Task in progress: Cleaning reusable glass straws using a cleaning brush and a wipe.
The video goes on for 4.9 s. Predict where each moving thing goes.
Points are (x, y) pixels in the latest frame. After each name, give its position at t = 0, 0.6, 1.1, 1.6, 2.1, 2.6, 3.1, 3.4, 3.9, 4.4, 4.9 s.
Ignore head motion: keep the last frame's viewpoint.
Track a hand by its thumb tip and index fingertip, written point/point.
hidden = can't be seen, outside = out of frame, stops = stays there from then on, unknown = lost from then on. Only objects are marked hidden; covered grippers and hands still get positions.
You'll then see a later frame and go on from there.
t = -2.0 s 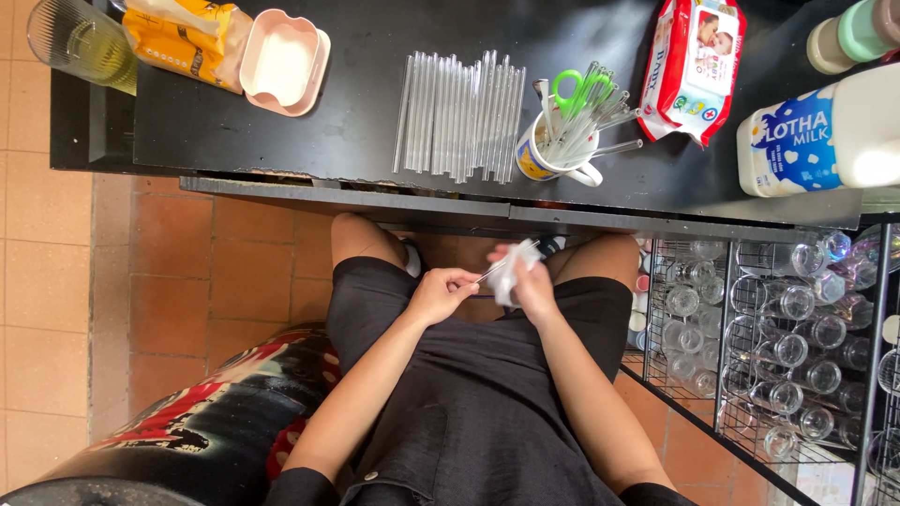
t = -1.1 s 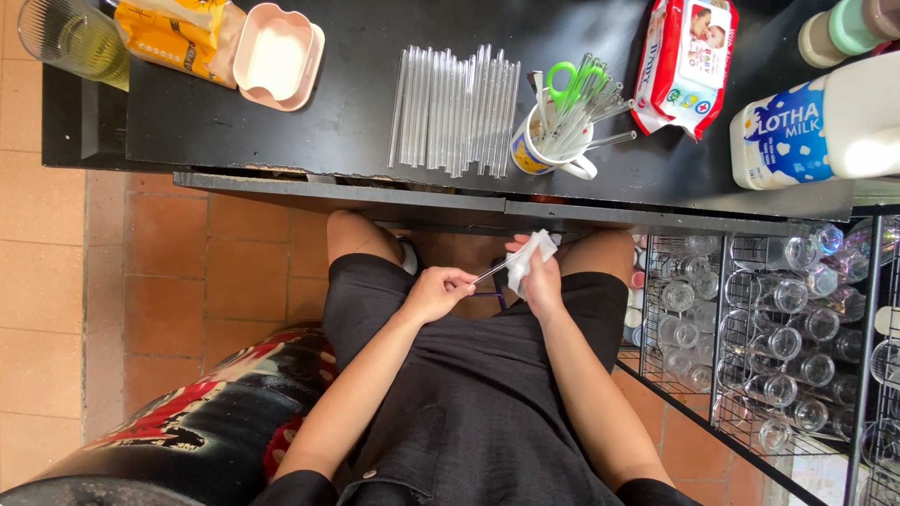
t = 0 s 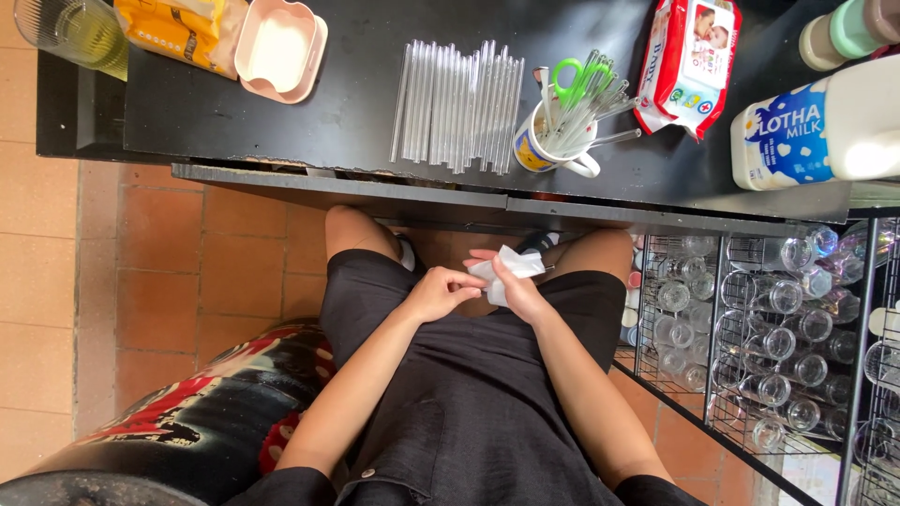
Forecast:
white wipe: (508, 271) (536, 260) (523, 260) (542, 258) (514, 269) (540, 258) (516, 262) (547, 257) (511, 266) (544, 255) (515, 262)
right hand: (497, 255)/(474, 251) (551, 234)/(518, 229) (517, 244)/(496, 239) (550, 233)/(530, 223) (491, 265)/(478, 254) (559, 234)/(526, 225) (511, 247)/(483, 247) (564, 234)/(535, 223) (503, 251)/(480, 251) (563, 232)/(534, 223) (507, 246)/(481, 248)

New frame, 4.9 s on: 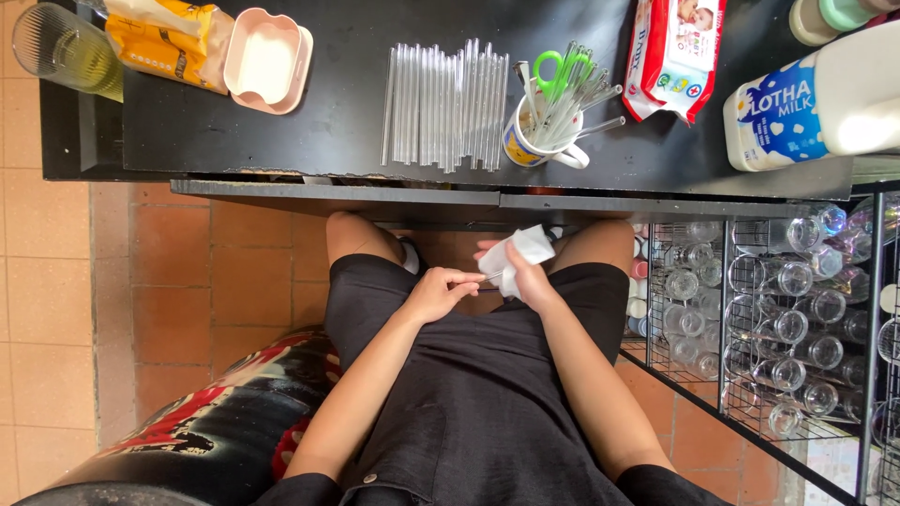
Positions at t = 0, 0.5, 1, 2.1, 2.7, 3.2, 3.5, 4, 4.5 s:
white wipe: (513, 257) (532, 252) (532, 254) (533, 251) (543, 250) (504, 266) (543, 250) (506, 264) (534, 246)
right hand: (504, 242)/(479, 246) (542, 229)/(510, 226) (534, 229)/(501, 230) (541, 229)/(509, 228) (560, 227)/(523, 223) (484, 261)/(466, 264) (556, 225)/(521, 221) (483, 259)/(467, 263) (544, 225)/(512, 225)

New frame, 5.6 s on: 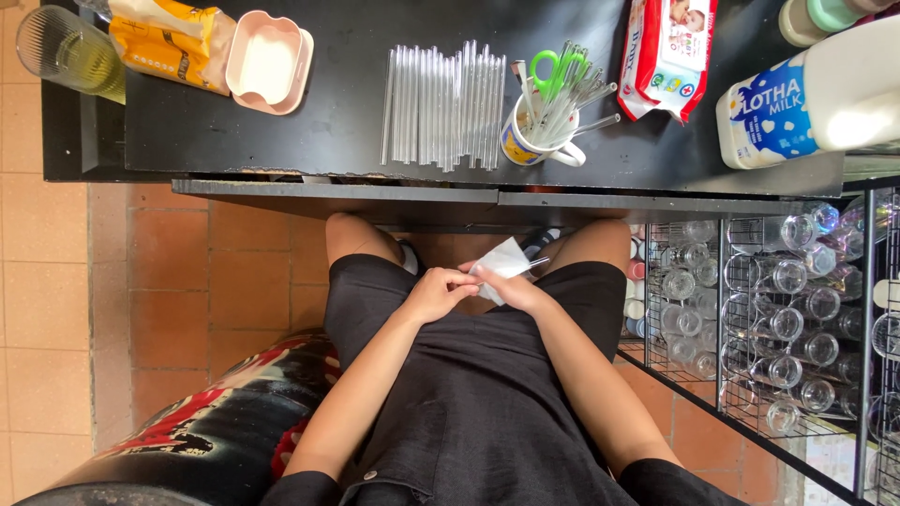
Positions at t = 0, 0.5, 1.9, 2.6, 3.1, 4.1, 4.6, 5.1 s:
white wipe: (501, 264) (536, 247) (518, 253) (528, 247) (524, 251) stops
clear glass straw: (508, 273) (507, 270) (503, 269) (365, 137) (368, 94) (392, 90) stops
clear glass straw: (578, 131) (578, 131) (578, 131) (578, 131) (578, 131) (568, 110) (474, 232) (513, 256)
left hand: (476, 289)/(483, 277) (476, 289)/(484, 276) (473, 281)/(483, 284) (360, 193)/(360, 180) (362, 140)/(354, 130) (603, 123)/(607, 101) (434, 236)/(443, 236) (489, 266)/(492, 264)
right hand: (479, 263)/(464, 265) (550, 224)/(517, 220) (519, 229)/(486, 233) (532, 224)/(497, 228) (527, 230)/(494, 235) (526, 229)/(494, 231) (541, 231)/(492, 234) (542, 235)/(498, 228)

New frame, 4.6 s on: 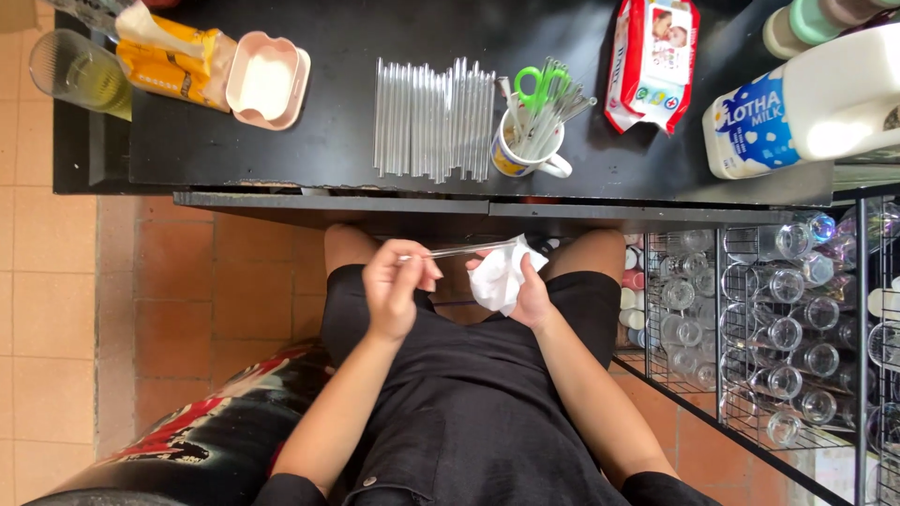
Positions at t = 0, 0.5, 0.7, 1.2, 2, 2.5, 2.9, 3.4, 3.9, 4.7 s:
white wipe: (502, 275) (509, 274) (511, 275) (533, 268) (516, 271) (491, 290) (516, 275) (487, 277) (525, 270) (538, 270)
clear glass straw: (461, 250) (503, 273) (507, 286) (509, 284) (508, 285) (510, 277) (510, 280) (501, 260) (507, 273) (507, 269)
left hand: (416, 256)/(425, 256) (475, 284)/(478, 282) (479, 297)/(483, 293) (481, 295)/(484, 297) (481, 298)/(483, 299) (480, 293)/(486, 281) (479, 293)/(483, 292) (471, 278)/(474, 279) (479, 287)/(481, 285) (472, 282)/(477, 283)
right hand: (528, 249)/(479, 251) (528, 253)/(486, 246) (511, 256)/(481, 254) (550, 246)/(513, 261) (553, 238)/(521, 232) (491, 262)/(463, 273) (556, 243)/(513, 244) (495, 261)/(486, 246) (544, 246)/(526, 241) (553, 242)/(541, 232)

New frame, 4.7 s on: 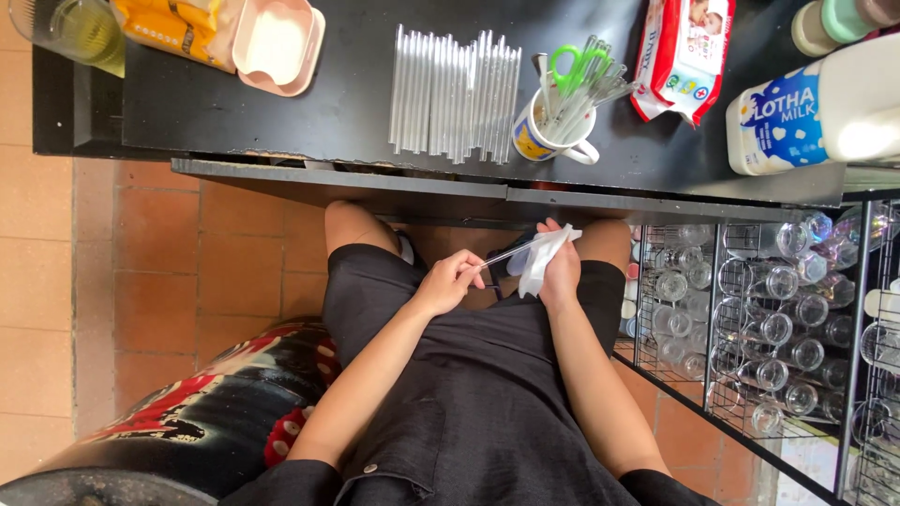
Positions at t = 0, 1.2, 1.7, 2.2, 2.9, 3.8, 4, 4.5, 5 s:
white wipe: (541, 257) (527, 259) (492, 278) (520, 260) (522, 259) (513, 267) (496, 283) (520, 264) (498, 271)
right hand: (559, 230)/(546, 219) (550, 229)/(526, 227) (488, 248)/(471, 253) (538, 228)/(515, 225) (541, 228)/(519, 226) (524, 233)/(503, 230) (489, 256)/(469, 264) (543, 229)/(513, 226) (513, 235)/(483, 249)

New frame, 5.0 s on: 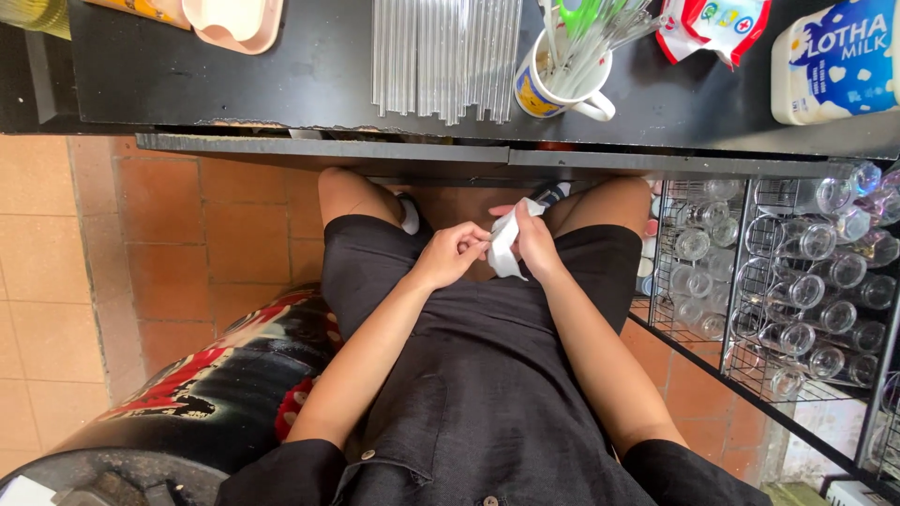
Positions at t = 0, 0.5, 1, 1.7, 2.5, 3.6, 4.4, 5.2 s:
white wipe: (508, 239) (499, 235) (547, 199) (549, 199) (551, 199) (509, 209) (516, 205) (503, 208)
clear glass straw: (506, 229) (506, 216) (515, 216) (516, 217) (518, 215) (516, 208) stops
left hand: (485, 246)/(489, 241) (483, 242)/(485, 238) (487, 241)/(488, 237) (489, 240)/(491, 235) (490, 241)/(491, 237) (481, 228)/(487, 228) (486, 235)/(486, 228) (486, 236)/(485, 234)
right hand: (523, 200)/(492, 215) (503, 214)/(494, 201) (553, 189)/(556, 173) (553, 190)/(544, 183) (558, 183)/(549, 201) (512, 208)/(506, 217) (521, 199)/(516, 204) (502, 211)/(502, 218)

